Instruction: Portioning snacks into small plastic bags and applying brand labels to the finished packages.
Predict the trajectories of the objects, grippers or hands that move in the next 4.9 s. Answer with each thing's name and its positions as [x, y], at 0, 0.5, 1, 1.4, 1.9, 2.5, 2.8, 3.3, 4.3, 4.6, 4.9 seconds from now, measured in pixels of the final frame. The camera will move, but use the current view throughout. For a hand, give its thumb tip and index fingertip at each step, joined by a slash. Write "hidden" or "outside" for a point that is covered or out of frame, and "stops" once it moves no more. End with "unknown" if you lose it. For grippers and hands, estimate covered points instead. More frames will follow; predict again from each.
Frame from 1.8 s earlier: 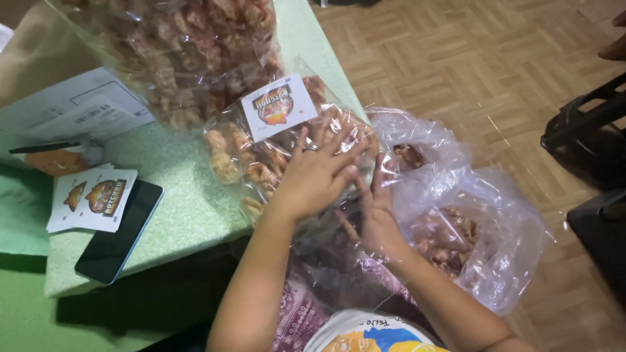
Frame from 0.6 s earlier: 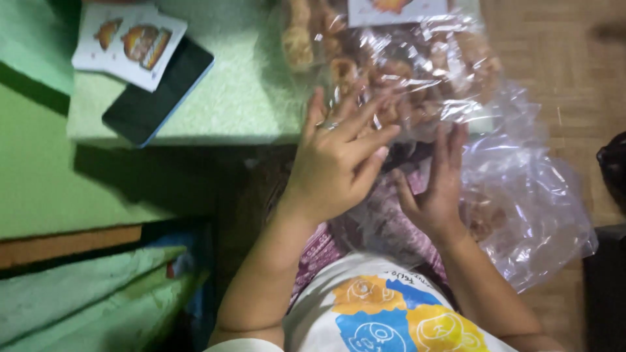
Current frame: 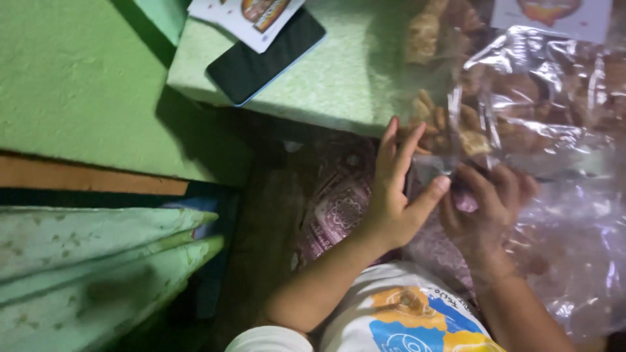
large clear snack bag with brand label: [518, 103] [525, 98] [512, 99] [519, 106] [517, 114] [516, 118] [518, 111] [524, 113] [533, 109] [524, 103] [526, 104]
left hand: [443, 184]/[419, 127] [446, 202]/[414, 138] [419, 219]/[399, 146] [434, 216]/[391, 136] [414, 189]/[401, 147] [417, 186]/[405, 144] [420, 183]/[405, 139] [431, 186]/[417, 146] [452, 217]/[425, 142] [454, 215]/[425, 137] [454, 215]/[422, 138]
right hand: [448, 182]/[459, 168] [436, 181]/[446, 160] [424, 178]/[420, 152] [422, 183]/[424, 166] [412, 180]/[426, 170] [418, 185]/[426, 176] [438, 187]/[445, 177] [428, 190]/[425, 189] [462, 190]/[462, 173] [463, 183]/[460, 176] [467, 195]/[475, 181]

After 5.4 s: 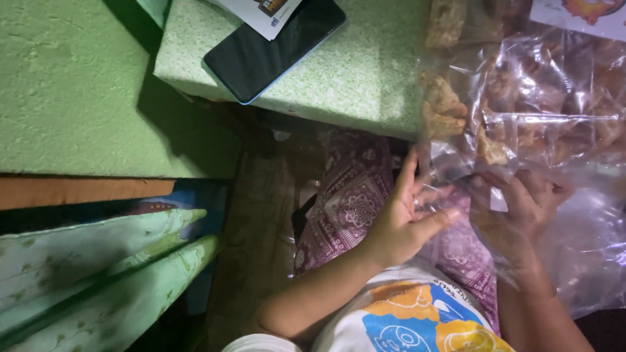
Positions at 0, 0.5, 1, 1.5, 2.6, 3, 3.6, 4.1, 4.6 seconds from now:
large clear snack bag with brand label: [528, 108] [508, 56] [497, 48] [430, 48] stops
bunch of small clear snack packets: hidden hidden hidden hidden hidden [465, 260] [500, 237] [501, 234] [499, 240]
left hand: [450, 216]/[414, 146] [431, 199]/[397, 131] [408, 204]/[386, 144] [402, 223]/[412, 210] [476, 234]/[466, 230] [480, 239]/[473, 236] [494, 230]/[463, 218] [512, 231]/[490, 229] [509, 230]/[501, 228]
right hand: [481, 176]/[481, 171] [442, 131]/[466, 91] [428, 154]/[446, 106] [481, 265]/[476, 240] [428, 262]/[426, 261] [451, 266]/[468, 257] [523, 245]/[515, 239] [428, 268]/[437, 265] [505, 254]/[505, 245]

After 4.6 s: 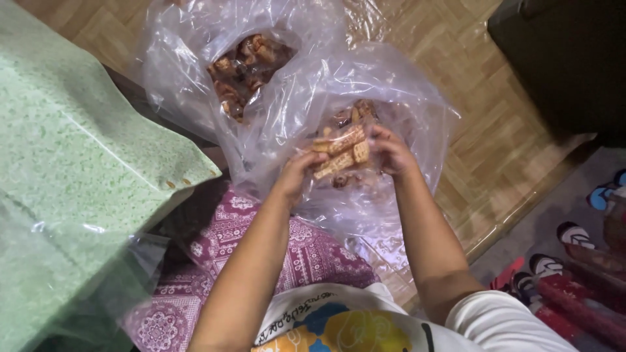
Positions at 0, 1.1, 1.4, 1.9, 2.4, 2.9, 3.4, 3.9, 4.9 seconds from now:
bunch of small clear snack packets: [342, 154] [354, 174] [355, 202] [329, 229] [308, 255] [283, 270] [288, 284] [281, 287] [260, 310]
left hand: [323, 158]/[326, 150] [340, 194]/[341, 173] [346, 242]/[343, 215] [335, 282]/[323, 243] [315, 302]/[298, 268] [290, 315]/[261, 276] [290, 320]/[264, 284] [290, 327]/[262, 299] [274, 348]/[232, 312]
right hand: [369, 147]/[364, 136] [389, 149]/[394, 141] [412, 188]/[392, 141] [354, 258]/[350, 183] [348, 272]/[335, 193] [370, 251]/[312, 232] [366, 335]/[297, 252] [308, 316]/[293, 272] [287, 344]/[257, 291]

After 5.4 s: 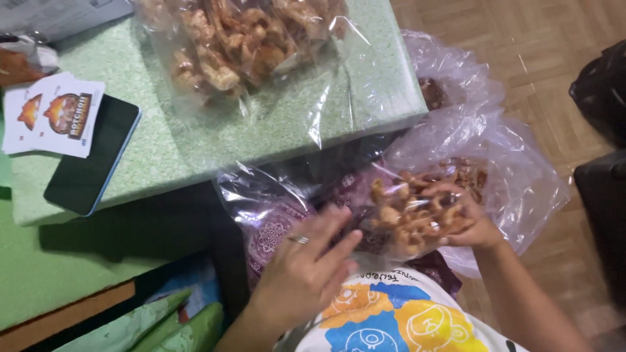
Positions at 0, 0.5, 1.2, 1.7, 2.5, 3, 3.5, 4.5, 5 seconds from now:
large clear snack bag with brand label: [249, 49] [248, 48] [258, 54] [275, 55] [260, 47] [264, 48] [283, 48] [260, 50] [252, 46]
bunch of small clear snack packets: [416, 215] [415, 243] [322, 116] [348, 99] [336, 70] [330, 70] [339, 79] [320, 75] [321, 65]
left hand: [352, 262]/[353, 228] [311, 185]/[317, 161] [325, 182]/[346, 156] [295, 189]/[311, 172] [266, 211]/[292, 172] [308, 138]/[305, 113] [319, 109]/[286, 78] [335, 111]/[295, 83] [338, 118]/[297, 78]
right hand: [439, 243]/[424, 197] [451, 267]/[419, 214] [330, 157]/[366, 108] [330, 135]/[367, 83] [314, 92]/[356, 52] [318, 99]/[357, 54] [341, 150]/[377, 74] [341, 108]/[364, 57] [370, 167]/[369, 137]

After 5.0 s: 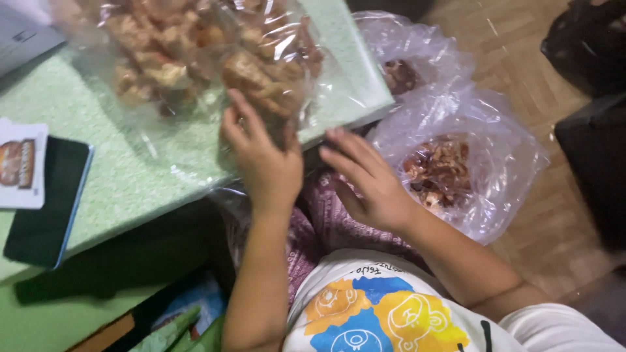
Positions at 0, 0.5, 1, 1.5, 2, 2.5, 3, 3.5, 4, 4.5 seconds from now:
large clear snack bag with brand label: [196, 59] [238, 99] stops
bunch of small clear snack packets: [272, 68] [310, 80] stops
bunch of small clear snack packets: hidden hidden hidden hidden hidden [403, 171] [426, 174] [393, 166] [391, 167] [402, 165]
left hand: [293, 126]/[239, 94] [389, 162]/[382, 140] [424, 187]/[437, 183] [400, 163]/[384, 175] [410, 154]/[397, 153] [409, 166]/[407, 166] [421, 178]/[399, 164] [405, 175]/[386, 162] [403, 176]/[380, 168] [416, 174]/[392, 166]
right hand: [333, 174]/[324, 147] [494, 160]/[500, 140] [420, 202]/[415, 189] [408, 192]/[405, 182] [426, 172]/[425, 167] [414, 158]/[411, 159] [472, 191]/[452, 194] [408, 188]/[412, 179] [397, 178]/[398, 179] [413, 165]/[410, 168]

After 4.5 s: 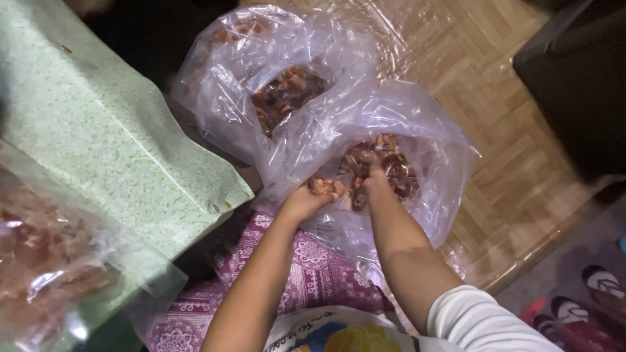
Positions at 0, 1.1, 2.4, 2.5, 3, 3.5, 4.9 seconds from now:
bunch of small clear snack packets: [327, 188] [347, 190] outside outside outside outside outside
left hand: [339, 200]/[321, 186] [344, 208]/[341, 187] outside outside outside outside/[195, 337] outside
right hand: [360, 156]/[360, 157] [354, 202]/[344, 202] [284, 294]/[285, 287] [271, 292]/[266, 306] outside/[223, 351] outside/[227, 328] outside

